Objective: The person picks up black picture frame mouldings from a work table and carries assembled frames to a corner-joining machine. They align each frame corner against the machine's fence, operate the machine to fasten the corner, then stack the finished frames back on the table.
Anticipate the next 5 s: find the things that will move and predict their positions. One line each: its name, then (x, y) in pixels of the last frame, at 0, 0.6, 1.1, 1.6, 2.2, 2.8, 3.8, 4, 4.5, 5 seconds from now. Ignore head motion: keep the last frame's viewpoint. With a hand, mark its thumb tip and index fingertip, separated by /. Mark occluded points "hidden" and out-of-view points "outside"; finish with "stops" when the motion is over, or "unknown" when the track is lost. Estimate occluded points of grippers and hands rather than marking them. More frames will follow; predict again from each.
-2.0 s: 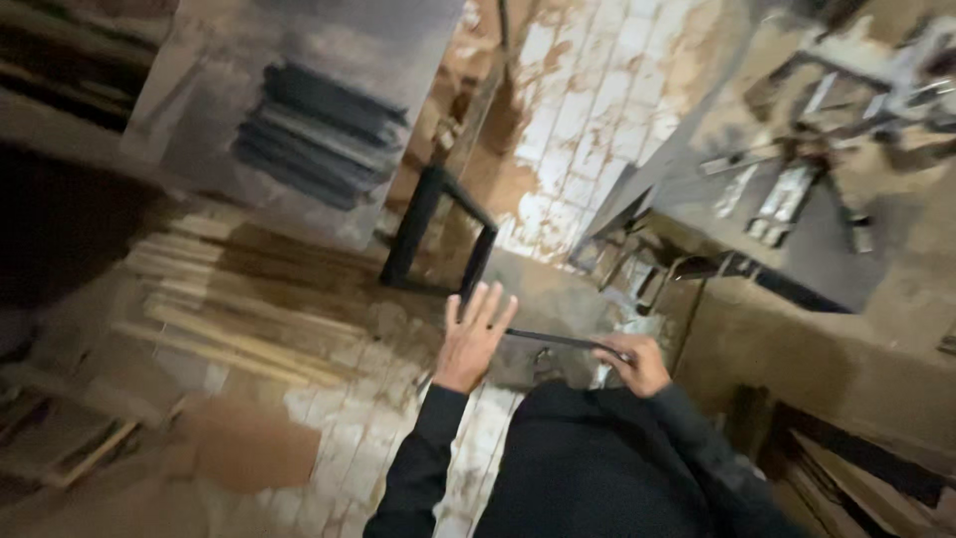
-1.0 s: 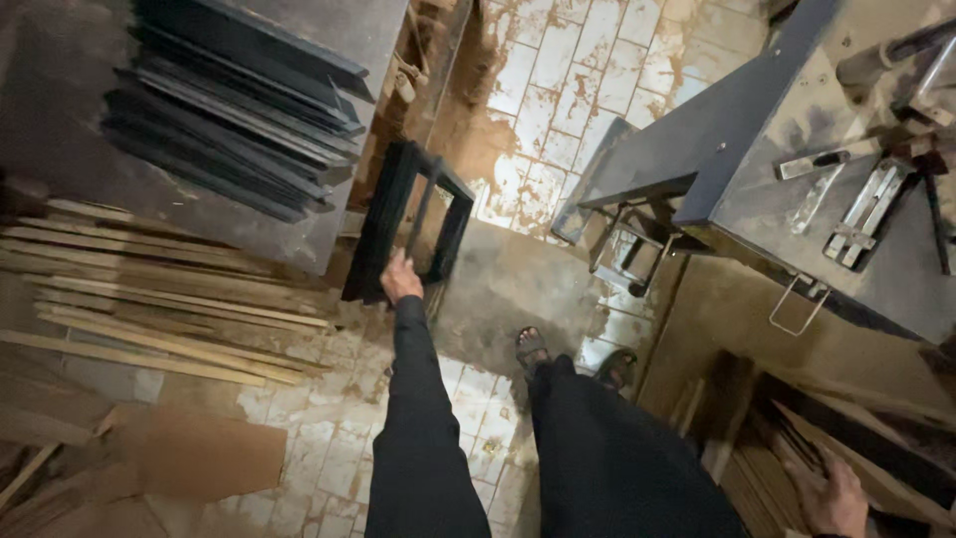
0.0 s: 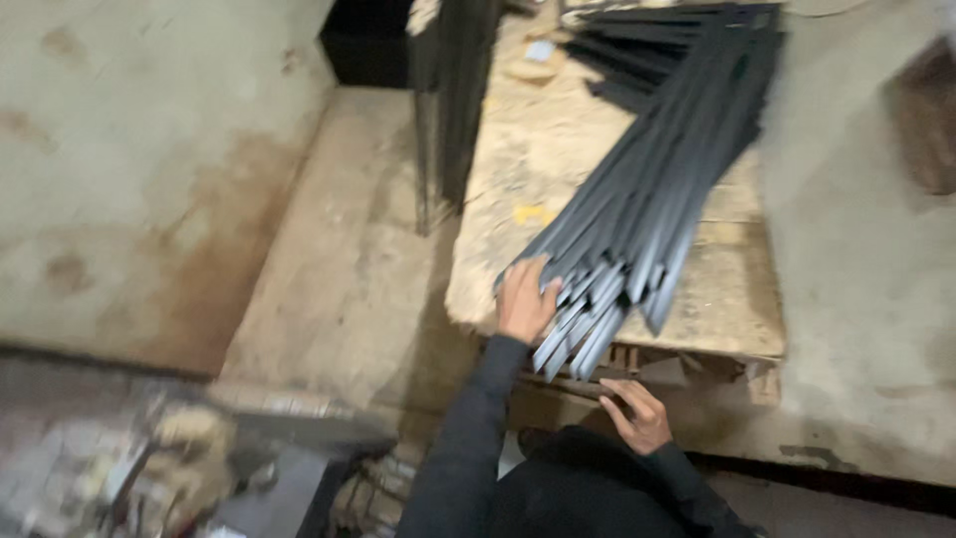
black picture frame of two L-shaped halves: (635, 187) (653, 157) (646, 140) (623, 75) outside outside outside outside outside outside
left hand: (558, 283)/(544, 258) (645, 211)/(625, 187) (628, 193)/(610, 170) (539, 323)/(519, 291) outside outside outside outside outside outside
right hand: (607, 396)/(607, 378) (686, 408)/(695, 390) (680, 386)/(689, 368) (575, 257)/(598, 215) outside (292, 513)/(263, 462) (358, 433)/(361, 418) (343, 422)/(346, 409) (350, 423)/(352, 417) (360, 426)/(363, 420)

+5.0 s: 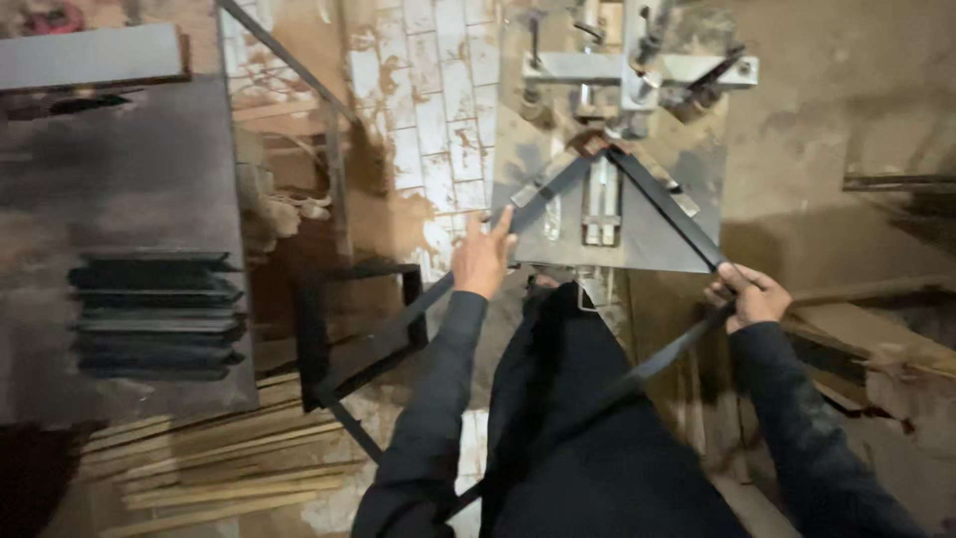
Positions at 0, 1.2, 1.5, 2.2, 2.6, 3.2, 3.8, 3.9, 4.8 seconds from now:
black picture frame of two L-shaped halves: (520, 329) (456, 397) (316, 331) (510, 373) (521, 360) (528, 361) (481, 409) (460, 421) (380, 392)
left hand: (510, 236)/(505, 203) outside/(335, 536) (329, 434)/(312, 420) (483, 256)/(478, 227) (496, 250)/(492, 219) (502, 264)/(497, 234) (407, 344)/(389, 313) (387, 387)/(344, 356) (388, 380)/(376, 372)
right hand: (722, 262)/(726, 261) (428, 289)/(433, 262) (510, 281)/(525, 284) (724, 290)/(733, 280) (733, 252)/(735, 250) (732, 266)/(735, 264) (680, 321)/(671, 324) (641, 345)/(630, 337) (640, 395)/(658, 344)

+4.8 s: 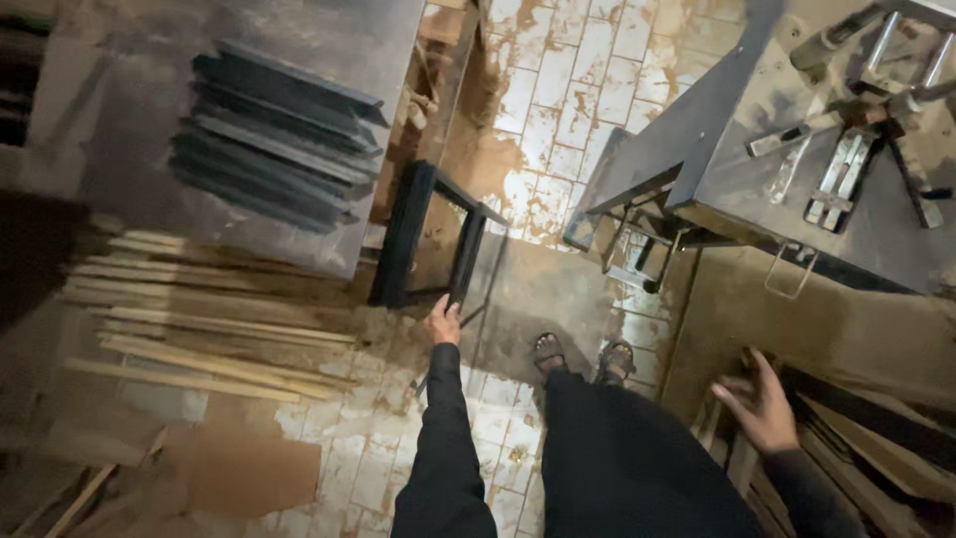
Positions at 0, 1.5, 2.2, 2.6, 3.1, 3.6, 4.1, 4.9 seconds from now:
black picture frame of two L-shaped halves: (466, 291) hidden hidden hidden (469, 246) stops
black picture frame of two L-shaped halves: hidden outside outside outside outside (838, 283) (799, 251) (674, 306)
left hand: (460, 288)/(448, 276) outside outside outside outside (696, 341)/(743, 340) (378, 306)/(396, 276) (561, 239)/(569, 212)
right hand: (719, 388)/(752, 347) outside outside outside outside (867, 319)/(891, 281) outside (909, 304)/(923, 308)

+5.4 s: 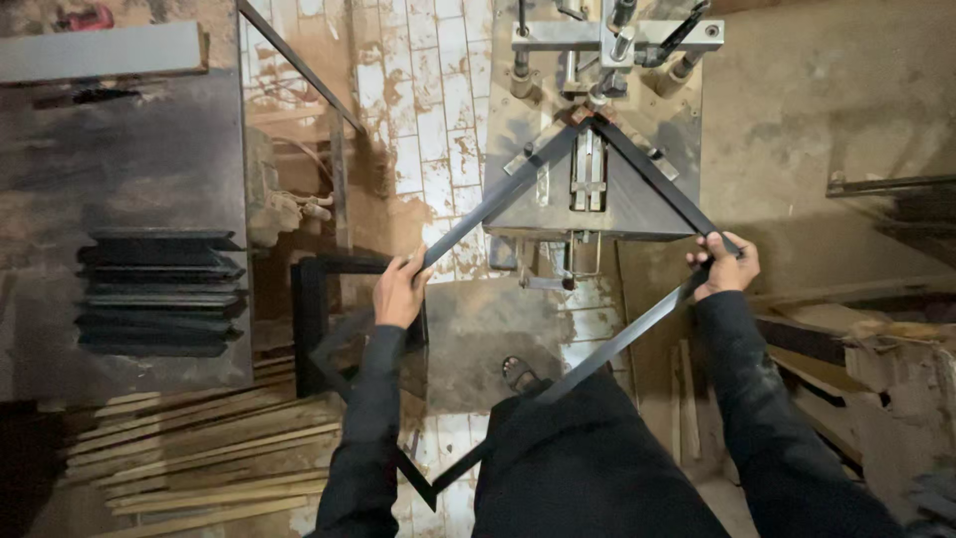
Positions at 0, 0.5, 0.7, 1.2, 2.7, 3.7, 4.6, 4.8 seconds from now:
black picture frame of two L-shaped halves: (511, 306) (508, 306) (511, 307) (517, 317) (451, 359) (515, 323) (519, 326) (525, 325)
left hand: (430, 271)/(424, 244) (484, 225)/(480, 199) (484, 226)/(480, 199) (488, 241)/(480, 209) outside/(301, 507) (479, 235)/(475, 209) (491, 248)/(489, 219) (495, 243)/(490, 213)
right hand: (713, 225)/(727, 225) (710, 224)/(721, 224) (706, 228)/(719, 227) (713, 237)/(722, 232) (435, 255)/(445, 228) (720, 236)/(729, 232) stops

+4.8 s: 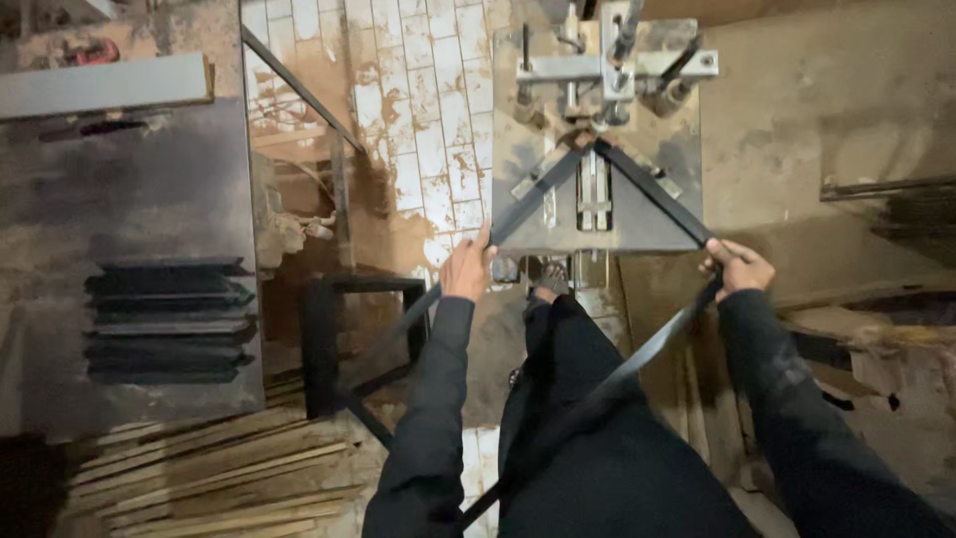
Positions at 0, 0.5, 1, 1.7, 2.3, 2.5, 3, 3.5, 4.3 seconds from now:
black picture frame of two L-shaped halves: (526, 329) (488, 350) (444, 406) (369, 328) stops
left hand: (493, 250)/(487, 220) (409, 342)/(385, 303) (411, 424)/(413, 410) (365, 341)/(356, 334) (533, 363)/(526, 342) (729, 410)/(745, 386) outside outside (838, 455)/(880, 400)
right hand: (708, 236)/(713, 234) (664, 300)/(653, 292) (499, 371)/(489, 337) (751, 437)/(783, 415) (730, 471)/(753, 443) (746, 477)/(766, 467) outside outside outside

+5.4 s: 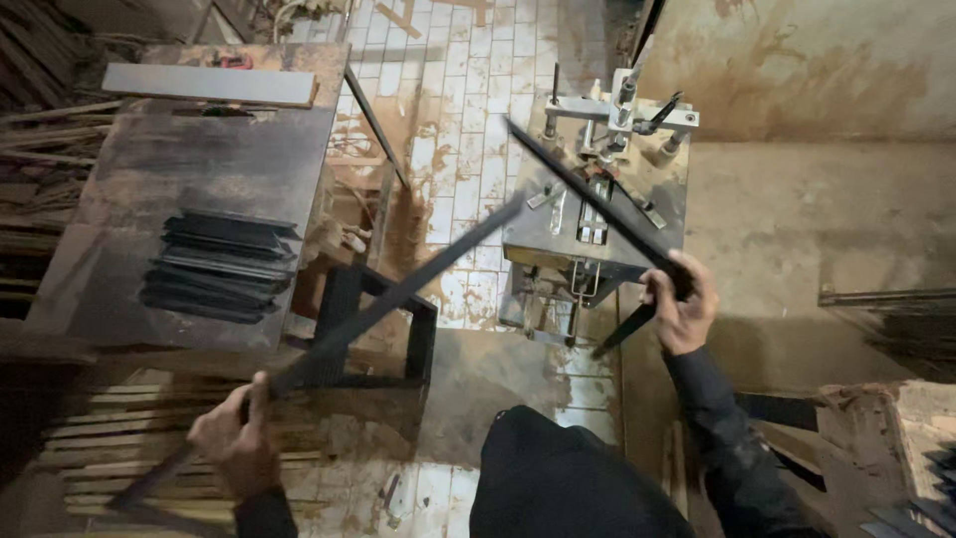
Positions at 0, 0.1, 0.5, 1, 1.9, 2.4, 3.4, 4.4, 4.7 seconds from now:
black picture frame of two L-shaped halves: (500, 284) (513, 277) (499, 342) (515, 332) (517, 346) (539, 329) (441, 356) (512, 343) (510, 351)
left hand: (255, 395)/(258, 363) (291, 374)/(297, 347) (419, 298)/(421, 271) (447, 290)/(446, 268) (495, 267)/(498, 244) (398, 409)/(363, 400) (319, 511)/(299, 473) (495, 261)/(494, 238) (491, 271)/(493, 249)
right hand: (660, 272)/(684, 247) (683, 274)/(702, 264) (677, 328)/(688, 324) (701, 283)/(713, 280) (694, 290)/(701, 291) (698, 274)/(698, 276) (448, 268)/(458, 254) (693, 287)/(701, 285) (693, 299)/(700, 296)

